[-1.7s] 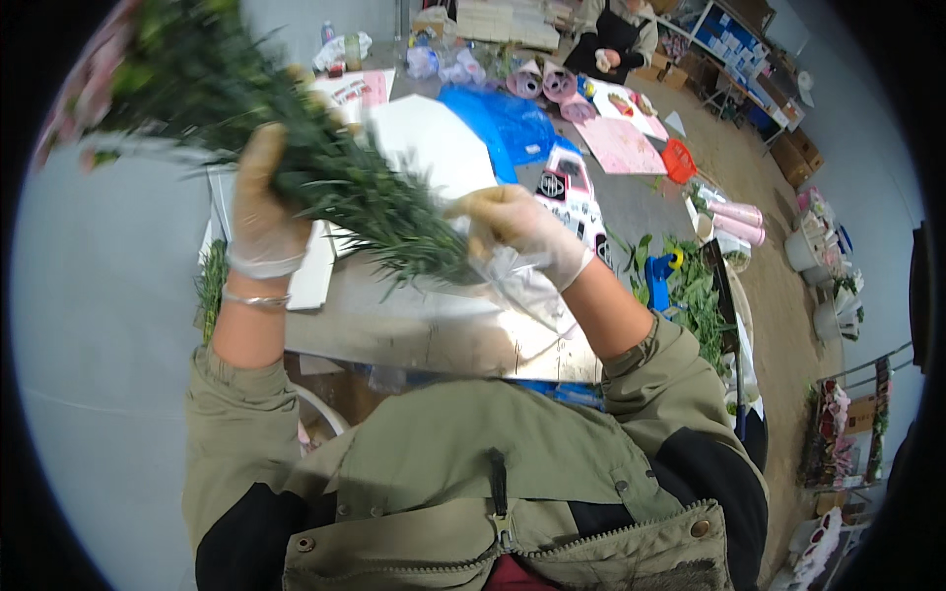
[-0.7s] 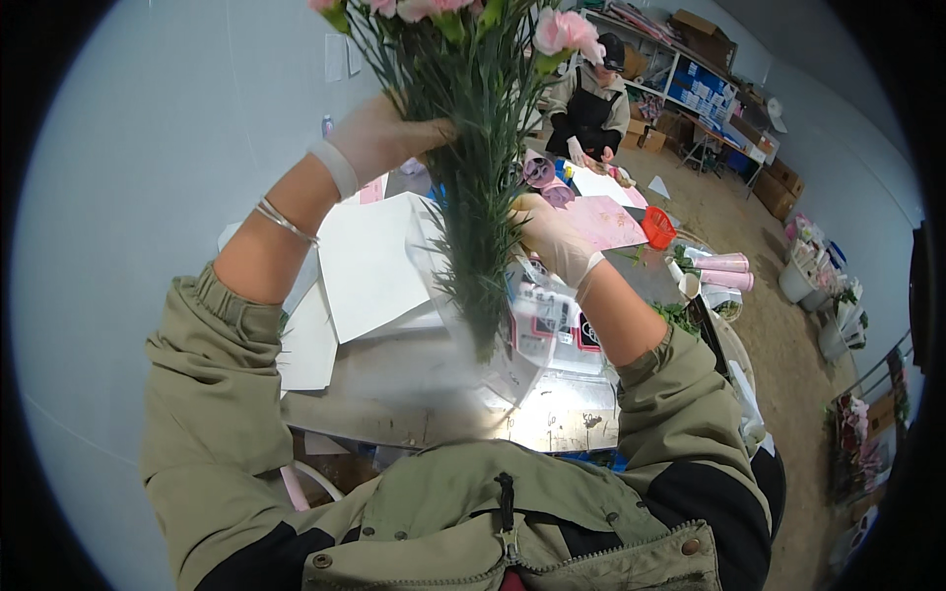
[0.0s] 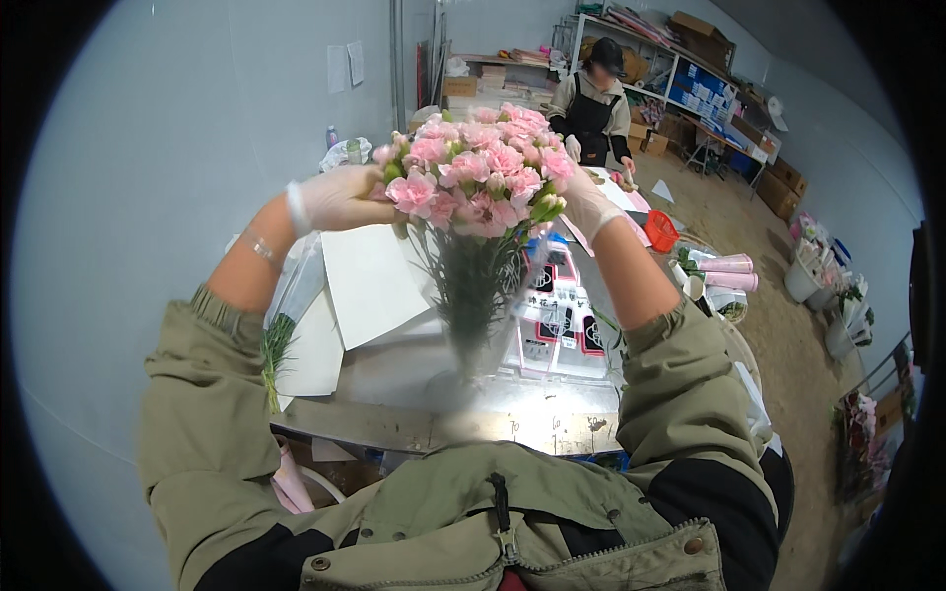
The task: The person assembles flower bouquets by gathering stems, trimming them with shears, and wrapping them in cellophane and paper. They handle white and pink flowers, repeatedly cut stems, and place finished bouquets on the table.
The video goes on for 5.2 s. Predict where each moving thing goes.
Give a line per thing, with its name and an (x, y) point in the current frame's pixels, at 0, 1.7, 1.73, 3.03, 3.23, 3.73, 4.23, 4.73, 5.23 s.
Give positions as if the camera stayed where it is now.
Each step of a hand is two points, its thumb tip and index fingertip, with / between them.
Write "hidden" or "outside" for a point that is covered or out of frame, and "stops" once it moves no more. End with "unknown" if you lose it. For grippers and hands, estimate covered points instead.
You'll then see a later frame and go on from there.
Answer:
bunch of pink carnations: (473, 244) (482, 226) (488, 226) (548, 216) (622, 219) (649, 318) (631, 365) (647, 362) (687, 357)
clear printed cellophane sleeve: (476, 288) (482, 226) (488, 226) (547, 209) (622, 212) (642, 307) (621, 360) (636, 354) (690, 341)
left hand: (395, 236)/(410, 212) (495, 327)/(458, 289) (500, 327)/(463, 288) (561, 316)/(537, 281) (606, 308)/(592, 278) (668, 396)/(679, 373) (637, 412)/(627, 394) (644, 405)/(632, 391) (664, 399)/(657, 393)
right hand: (510, 162)/(498, 145) (560, 184)/(581, 126) (559, 164)/(573, 109) (562, 387)/(581, 331) (611, 383)/(614, 341) (660, 393)/(661, 369) (672, 372)/(673, 359) (670, 399)/(667, 403) (657, 387)/(659, 375)

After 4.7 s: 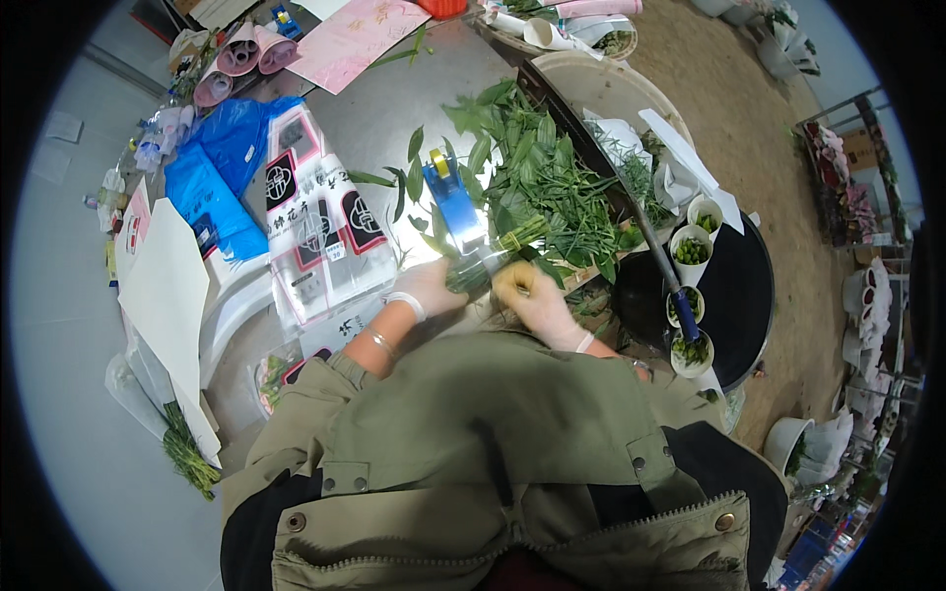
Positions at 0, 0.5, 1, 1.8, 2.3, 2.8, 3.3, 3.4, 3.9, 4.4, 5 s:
bunch of pink carnations: (377, 318) (420, 315) (441, 341) (400, 370) (446, 476) (582, 509) (643, 516) (639, 517) (662, 492) (638, 480) hidden
clear printed cellophane sleeve: (343, 331) (362, 350) (360, 376) (331, 393) (430, 481) (552, 514) (635, 512) (635, 515) (659, 493) (638, 482) hidden
left hand: (464, 299)/(446, 274) (458, 330)/(457, 301) (471, 349)/(475, 321) (461, 337)/(433, 306) (456, 435)/(481, 384) (474, 444)/(487, 409) (637, 506)/(644, 497) (635, 484)/(632, 481) (536, 427)/(528, 427) (349, 370)/(343, 356) (204, 440)/(187, 450)
right hand: (495, 287)/(498, 285) (473, 265)/(474, 239) (480, 259)/(474, 249) (548, 291)/(518, 258) (504, 392)/(501, 377) (652, 452)/(642, 429) (651, 512)/(649, 489) (658, 521)/(654, 500) (645, 495)/(638, 486) (545, 431)/(543, 428) (514, 378)/(516, 374)

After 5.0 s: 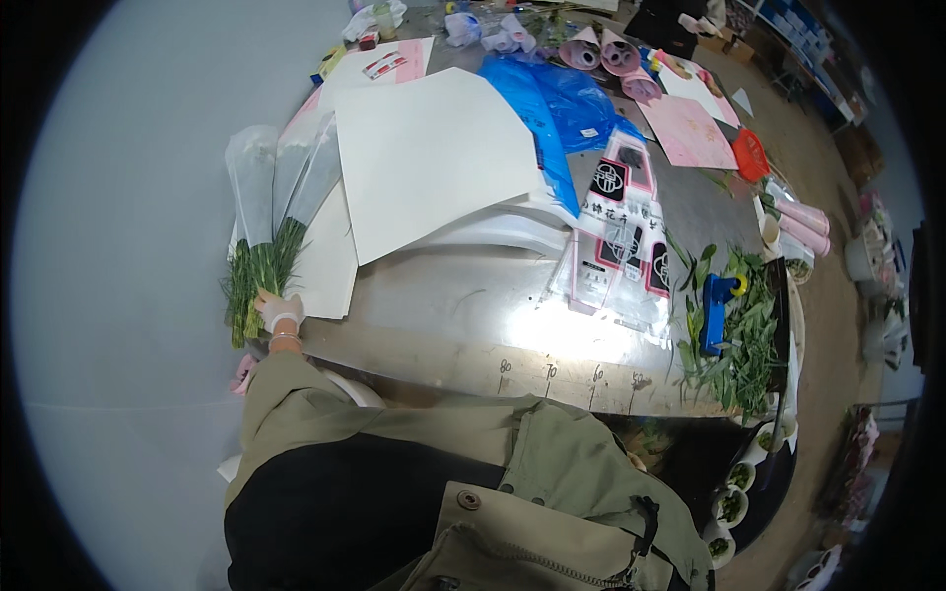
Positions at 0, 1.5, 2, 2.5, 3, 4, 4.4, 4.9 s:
bunch of white carnations: (293, 225) (769, 311) (770, 314) (721, 324) (716, 324) (695, 246) (696, 248) (723, 244)
translucent white flower wrapper: (307, 170) (812, 278) (811, 307) (789, 324) (822, 339) (799, 370) stops
left hand: (292, 296)/(259, 286) (733, 375)/(737, 317) (738, 379)/(750, 331) (686, 370)/(699, 320) (683, 363)/(702, 318) (779, 284)/(778, 263) (773, 284)/(770, 259) (792, 290)/(780, 253)
right hand: (622, 455)/(620, 453) (725, 361)/(718, 362) (750, 366)/(737, 378) (810, 367)/(804, 371) (846, 401)/(842, 392) (774, 370)/(801, 321) (777, 373)/(806, 343) (766, 382)/(781, 378)

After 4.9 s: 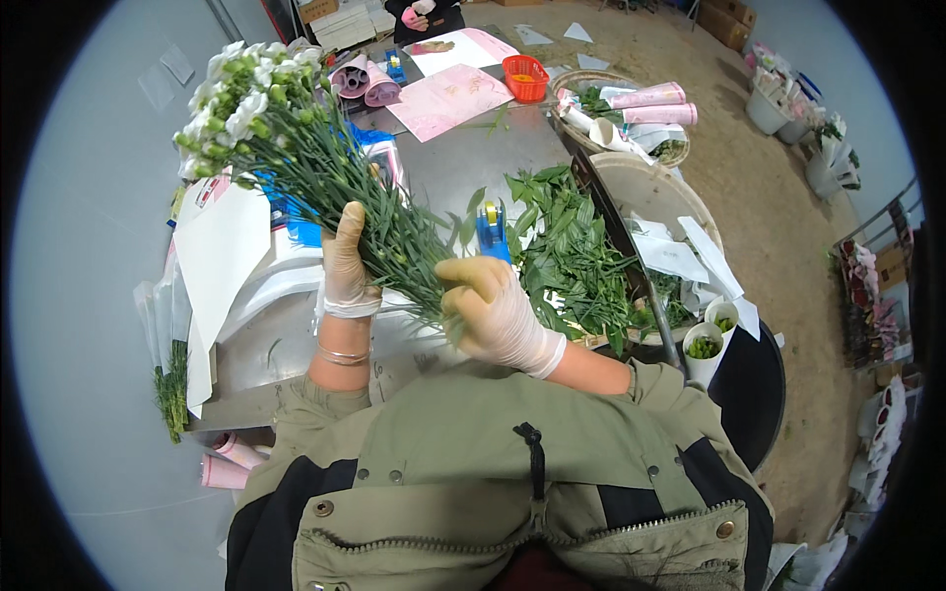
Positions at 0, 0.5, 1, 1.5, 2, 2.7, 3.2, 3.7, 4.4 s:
bunch of white carnations: (347, 207) (332, 210) (338, 229) (317, 237) (318, 247) (352, 257) (341, 266) (340, 272) (333, 276)
left hand: (357, 204)/(356, 176) (347, 197)/(338, 180) (312, 190)/(321, 187) (249, 202)/(265, 195) (270, 208)/(285, 202) (284, 216)/(302, 207) (267, 227)/(286, 215) (281, 232)/(301, 221) (277, 238)/(284, 198)
right hand: (462, 311)/(455, 299) (427, 321)/(433, 310) (488, 346)/(495, 339) (648, 187)/(678, 150) (436, 291)/(445, 276) (539, 271)/(551, 281) (660, 219)/(681, 193) (493, 323)/(509, 321) (496, 336)/(510, 336)

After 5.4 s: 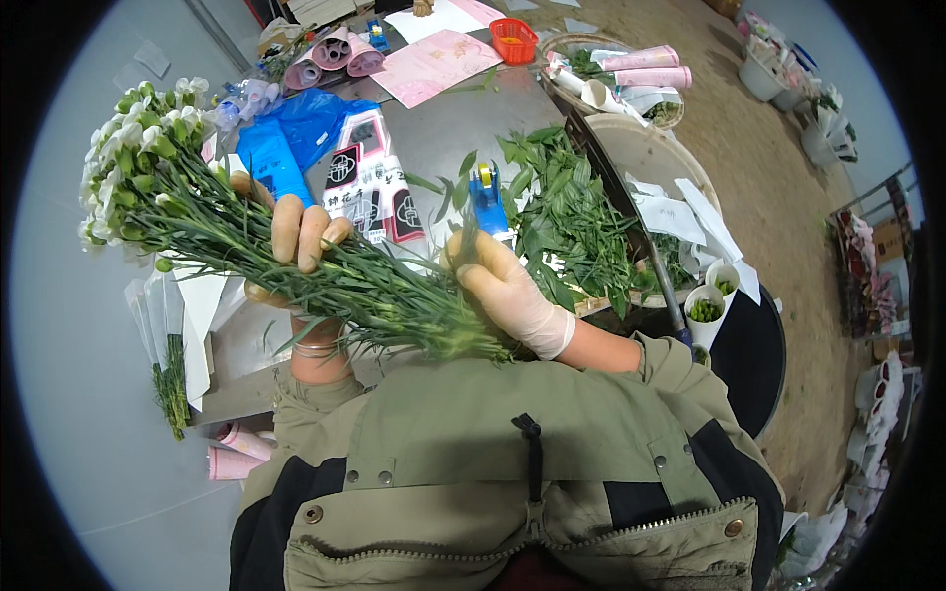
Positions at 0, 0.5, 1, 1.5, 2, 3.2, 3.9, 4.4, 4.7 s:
bunch of white carnations: (296, 263) (303, 254) (303, 284) (262, 300) (270, 294) (286, 308) (281, 320) (306, 297) (300, 293)
left hand: (257, 301)/(237, 176) (255, 299)/(242, 170) (230, 319)/(206, 200) (160, 289)/(140, 259) (201, 278)/(167, 242) (201, 288)/(181, 252) (176, 307)/(148, 288) (197, 267)/(180, 249) (203, 250)/(181, 226)
right hand: (459, 272)/(434, 252) (461, 264)/(464, 269) (546, 228)/(540, 244) (664, 178)/(695, 145) (421, 319)/(409, 282) (482, 270)/(472, 271) (644, 214)/(650, 192) (483, 337)/(505, 333) (500, 310)/(499, 324)

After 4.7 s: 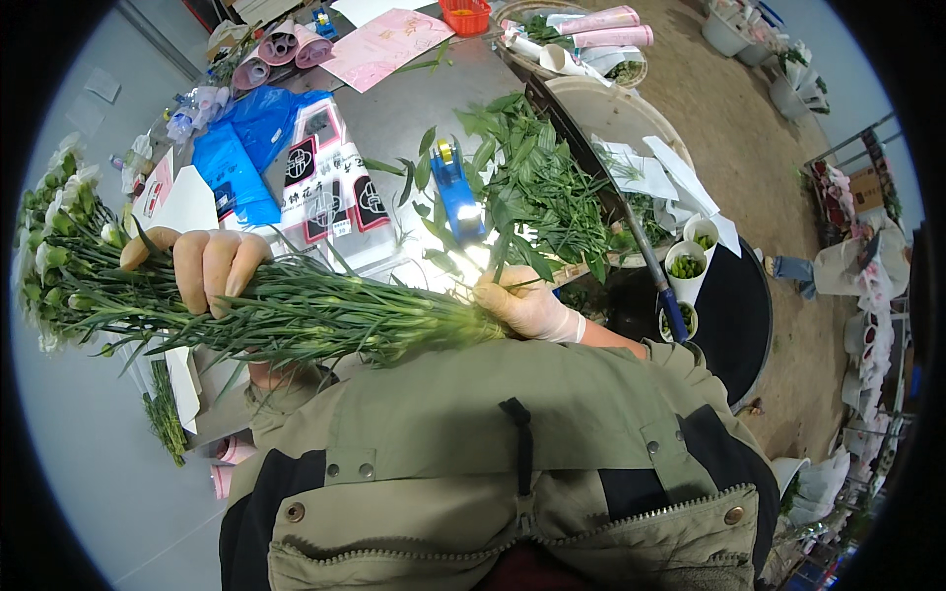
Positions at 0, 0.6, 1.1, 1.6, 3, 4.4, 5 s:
bunch of white carnations: (259, 307) (261, 299) (285, 288) (280, 281) (242, 257) (276, 216) (278, 223)
left hand: (153, 282)/(124, 263) (165, 273)/(136, 257) (170, 258)/(156, 241) (186, 300)/(154, 214) (199, 283)/(197, 176) (281, 233)/(300, 192) (256, 240)/(273, 207)
right hand: (475, 292)/(475, 306) (447, 312)/(437, 292) (466, 281)/(463, 285) (617, 172)/(614, 163) (443, 314)/(427, 304) (429, 255)/(422, 219) (470, 231)/(458, 227)

